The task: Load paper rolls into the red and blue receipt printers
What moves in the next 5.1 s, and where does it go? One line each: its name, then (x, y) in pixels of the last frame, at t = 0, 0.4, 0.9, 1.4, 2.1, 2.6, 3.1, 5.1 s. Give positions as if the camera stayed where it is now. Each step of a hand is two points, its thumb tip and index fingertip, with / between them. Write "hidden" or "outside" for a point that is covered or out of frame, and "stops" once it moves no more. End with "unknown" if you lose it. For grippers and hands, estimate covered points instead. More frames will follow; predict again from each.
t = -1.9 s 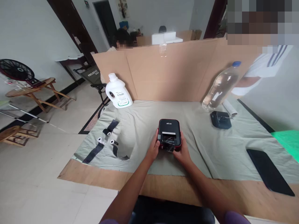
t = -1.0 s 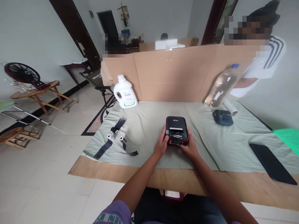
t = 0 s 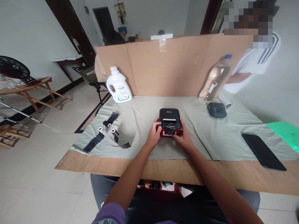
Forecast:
paper roll with black tail: (101, 130) (101, 130) (101, 130) (101, 130) (101, 130) (101, 130) (101, 130) (162, 105)
paper roll with short black tail: hidden hidden hidden (167, 120) (167, 119) (131, 102) (120, 118) (122, 116)
left hand: (160, 126)/(161, 123) (160, 127)/(161, 124) (161, 127)/(161, 125) (161, 126)/(162, 124) (162, 126)/(162, 123) (159, 124)/(162, 122) (162, 123)/(164, 122) (170, 109)/(163, 100)
right hand: (172, 133)/(180, 118) (172, 134)/(179, 118) (172, 132)/(180, 117) (177, 104)/(175, 103) (169, 120)/(166, 120) (135, 104)/(134, 99) (122, 117)/(121, 115) (164, 105)/(163, 105)

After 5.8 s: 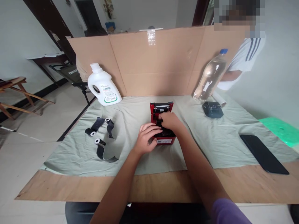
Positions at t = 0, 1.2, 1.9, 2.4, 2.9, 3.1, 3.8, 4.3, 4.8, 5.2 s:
red and black receipt printer: (163, 128) (164, 127) (164, 127) (163, 126) (127, 101) (114, 100) (110, 107) stops
paper roll with long black tail: (91, 133) (91, 133) (91, 133) (91, 133) (91, 133) (91, 133) (91, 133) (82, 138) (83, 140) (84, 143)
left hand: (156, 138)/(163, 132) (157, 135)/(157, 122) (154, 132)/(155, 122) (153, 130)/(150, 120) unknown
right hand: (163, 122)/(159, 121) (174, 124)/(174, 115) (175, 123)/(172, 117) (173, 130)/(172, 120) (127, 113)/(137, 92) (112, 107)/(122, 92) (116, 108)/(121, 100) (138, 117)/(138, 113) (212, 113)/(227, 110) (203, 114)/(218, 112)

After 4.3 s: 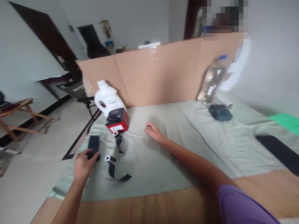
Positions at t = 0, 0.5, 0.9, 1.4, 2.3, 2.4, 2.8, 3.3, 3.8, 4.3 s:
small dark blue receipt printer: (221, 112) (221, 113) (219, 113) (176, 129) (168, 138) stops
paper roll with long black tail: (92, 155) (93, 158) (94, 160) (96, 164) stops
right hand: (147, 128)/(146, 123) (222, 117)/(236, 113) (213, 119)/(228, 115) (173, 137)/(183, 124) (163, 147)/(174, 133) (162, 147)/(173, 133) (163, 148)/(173, 133) (163, 148)/(173, 133) (173, 143)/(174, 133) (176, 130)/(170, 128)

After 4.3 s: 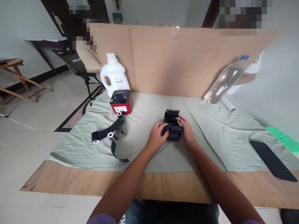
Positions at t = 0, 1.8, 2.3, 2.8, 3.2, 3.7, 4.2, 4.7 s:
paper roll with curled black tail: (112, 136) (112, 136) (113, 135) (164, 113) (173, 122) (173, 122) (172, 124) hidden
right hand: (182, 121)/(175, 118) (127, 120)/(131, 119) (111, 139)/(111, 137) (166, 119)/(164, 114) (177, 123)/(173, 121) (175, 121)/(171, 118) (174, 114)/(176, 110) (175, 124)/(176, 121)

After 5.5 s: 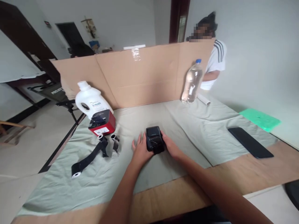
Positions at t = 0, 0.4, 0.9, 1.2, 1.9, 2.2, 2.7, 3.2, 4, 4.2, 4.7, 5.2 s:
red and black receipt printer: (102, 123) (102, 123) (102, 123) (102, 123) (102, 123) (103, 122) (110, 113) (155, 130) (154, 134) (153, 134) (153, 134) (153, 130)
small dark blue receipt printer: (155, 138) (171, 120) (199, 112) stops
left hand: (154, 150)/(147, 133) (173, 129)/(168, 117) (201, 119)/(193, 110) (201, 122)/(193, 111) (86, 125)/(89, 124) (95, 123)/(97, 118) (98, 116)/(98, 108) (148, 138)/(141, 125) (148, 142)/(145, 138) (148, 142)/(145, 138) (143, 139)/(146, 138) (152, 144)/(152, 143)
right hand: (162, 133)/(159, 130) (185, 110)/(176, 110) (214, 105)/(201, 107) (214, 106)/(204, 109) (129, 123)/(128, 116) (103, 130)/(107, 114) (106, 122)/(113, 105) (155, 140)/(161, 123) (157, 142)/(160, 128) (157, 143)/(160, 131) (160, 139)/(160, 129) (158, 120)/(157, 123)

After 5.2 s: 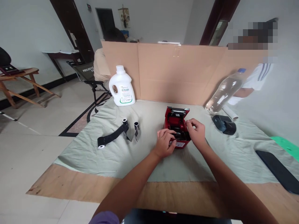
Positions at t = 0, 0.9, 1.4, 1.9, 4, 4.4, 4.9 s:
paper roll with black tail: (178, 131) (161, 121) (104, 147) stops
paper roll with long black tail: (101, 144) (101, 144) (101, 144) (101, 144) hidden (106, 138) (105, 138)
right hand: (187, 120)/(183, 122) (162, 120)/(161, 117) (112, 148)/(105, 150) (114, 119)/(110, 116) unknown

